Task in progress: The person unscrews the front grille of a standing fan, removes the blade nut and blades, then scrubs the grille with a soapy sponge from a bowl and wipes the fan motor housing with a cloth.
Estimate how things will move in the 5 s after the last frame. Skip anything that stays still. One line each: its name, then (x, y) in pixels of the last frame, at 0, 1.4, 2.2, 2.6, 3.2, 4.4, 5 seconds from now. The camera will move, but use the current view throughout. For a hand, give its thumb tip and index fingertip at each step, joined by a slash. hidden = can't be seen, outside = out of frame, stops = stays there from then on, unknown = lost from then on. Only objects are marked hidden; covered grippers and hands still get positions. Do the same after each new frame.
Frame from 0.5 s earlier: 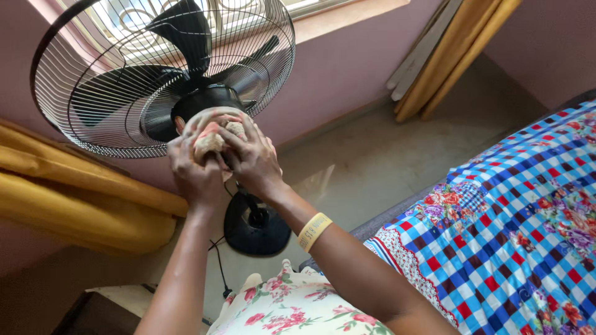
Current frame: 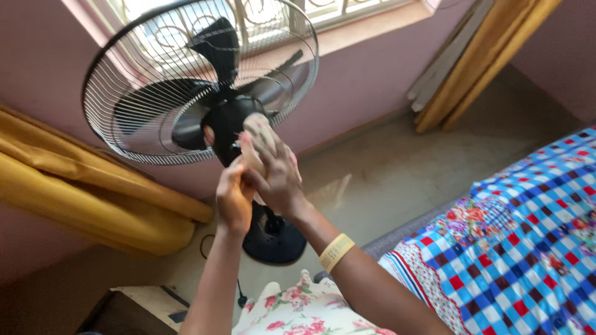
pink and white cloth: (258, 146) (269, 99) (275, 170) (266, 126) (274, 147) (283, 170) (284, 178)
left hand: (235, 163)/(251, 148) (251, 177)/(228, 140) (241, 169)/(217, 152) (244, 171)/(219, 155) (241, 172)/(217, 156) (262, 139)/(253, 130) (252, 141)/(250, 135)
right hand: (244, 165)/(246, 135) (259, 122)/(251, 110) (277, 166)/(275, 151) (258, 126)/(256, 110) (282, 141)/(270, 137) (277, 160)/(271, 147) (282, 169)/(276, 160)

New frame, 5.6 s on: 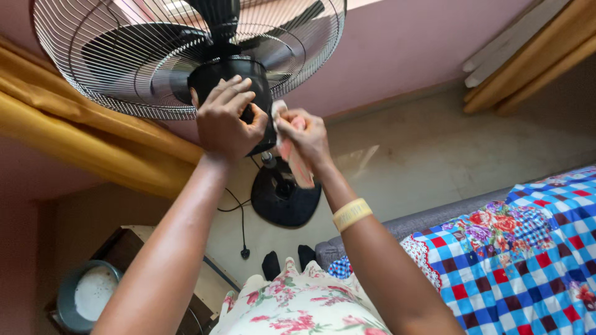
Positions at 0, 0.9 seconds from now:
right hand: (280, 122)/(280, 119) (283, 109)/(280, 102)

